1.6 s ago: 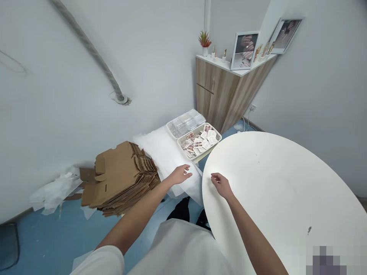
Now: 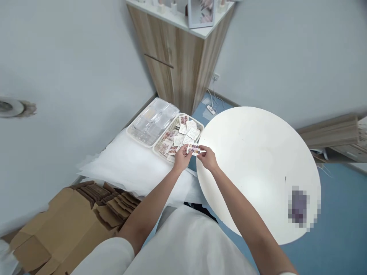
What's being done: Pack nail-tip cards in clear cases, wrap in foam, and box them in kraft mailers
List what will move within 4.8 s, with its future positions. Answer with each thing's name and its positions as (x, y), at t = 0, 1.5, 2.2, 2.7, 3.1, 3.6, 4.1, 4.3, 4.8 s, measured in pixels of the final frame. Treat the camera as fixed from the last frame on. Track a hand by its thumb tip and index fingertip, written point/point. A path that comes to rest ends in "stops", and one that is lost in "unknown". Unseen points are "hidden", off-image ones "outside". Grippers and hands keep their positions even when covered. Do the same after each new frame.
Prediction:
white card of purple nail tips: (194, 149) (236, 194) (216, 177) (217, 172) (210, 163) (208, 159) stops
left hand: (192, 151)/(189, 145) (229, 200)/(229, 185) (212, 181)/(213, 172) (211, 186)/(215, 175) (206, 175)/(207, 165) (204, 171)/(205, 161) (204, 170)/(204, 159) stops
right hand: (199, 156)/(199, 147) (236, 204)/(241, 190) (219, 184)/(221, 173) (215, 189)/(217, 178) (209, 178)/(210, 168) (205, 174)/(208, 164) stops

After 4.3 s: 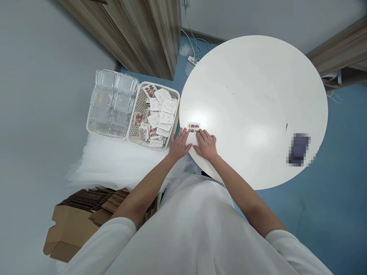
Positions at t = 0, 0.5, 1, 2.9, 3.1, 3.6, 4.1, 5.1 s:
clear hinged plastic case: hidden hidden hidden (115, 118) (120, 120) (114, 130) (149, 178) (275, 175)
left hand: (192, 144)/(190, 132) (192, 145)/(189, 132) (188, 162)/(184, 151) unknown
right hand: (195, 146)/(197, 134) (196, 148)/(198, 136) (210, 162)/(208, 152) (125, 126)/(118, 116) (125, 127)/(118, 117) (121, 134)/(120, 121) (154, 182)/(156, 163) (273, 183)/(274, 175)

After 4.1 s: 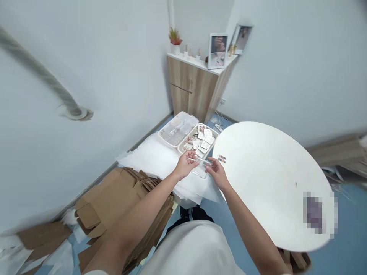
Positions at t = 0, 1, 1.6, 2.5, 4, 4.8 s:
clear hinged plastic case: (201, 165) (293, 206) (294, 202) (290, 204) (300, 213) (290, 211)
left hand: (200, 163)/(195, 154) (296, 215)/(287, 204) (291, 197)/(287, 196) (286, 216)/(286, 192) (298, 225)/(289, 200) (281, 217)/(275, 205)
right hand: (206, 166)/(207, 159) (292, 212)/(292, 207) (302, 208)/(299, 202) (302, 212)/(295, 206) (296, 221)/(299, 207) (305, 207)/(290, 204)

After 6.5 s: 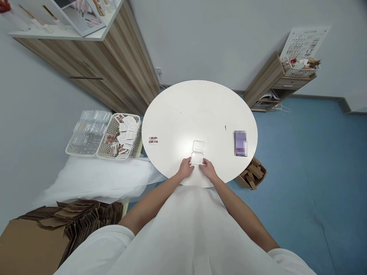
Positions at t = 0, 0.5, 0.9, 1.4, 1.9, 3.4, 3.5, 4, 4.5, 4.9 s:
white card of purple nail tips: (153, 140) (153, 140) (153, 140) (152, 140) (154, 141) (198, 157) stops
left hand: (193, 167)/(192, 158) (194, 167)/(191, 158) (172, 163)/(172, 157) (149, 150)/(150, 138) (150, 146)/(151, 138) (193, 165)/(195, 152) (193, 165)/(194, 152) (193, 165)/(195, 152) (192, 164)/(192, 158) (191, 162)/(193, 161)
right hand: (200, 166)/(202, 159) (201, 164)/(203, 157) (183, 157)/(186, 150) (158, 149)/(158, 140) (158, 146)/(159, 138) (201, 164)/(202, 154) stops

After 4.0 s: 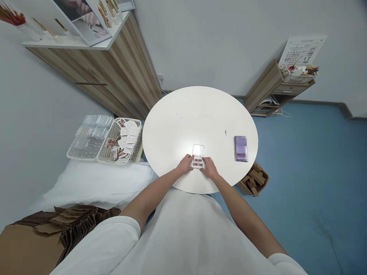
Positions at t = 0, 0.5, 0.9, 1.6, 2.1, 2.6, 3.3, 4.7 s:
white card of purple nail tips: (198, 162) (197, 162) (197, 163) (199, 166) (202, 169) (203, 167) (204, 166) (172, 158)
clear hinged plastic case: (198, 158) (198, 158) (198, 160) (200, 163) (203, 165) (204, 165) (204, 166) (171, 158)
left hand: (193, 170)/(196, 157) (192, 169)/(192, 163) (191, 167)/(193, 166) (193, 167)/(192, 164) (195, 170)/(196, 167) (196, 168)/(196, 165) (196, 166)/(197, 164) (168, 163)/(165, 154)
right hand: (202, 169)/(201, 159) (202, 170)/(205, 158) (203, 170)/(203, 159) (211, 162)/(207, 160) (211, 161)/(210, 156) (218, 160)/(212, 157) (212, 170)/(211, 163) (175, 162)/(179, 156)

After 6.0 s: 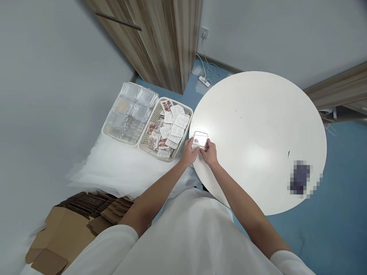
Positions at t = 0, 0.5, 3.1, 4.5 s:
white foam sheet: (126, 168) (126, 168) (130, 166) (264, 160)
left hand: (198, 147)/(194, 137) (199, 152)/(190, 141) (154, 182)/(153, 178) unknown
right hand: (200, 149)/(203, 141) (202, 152)/(210, 140) (144, 183)/(141, 177) (292, 181)/(293, 169)

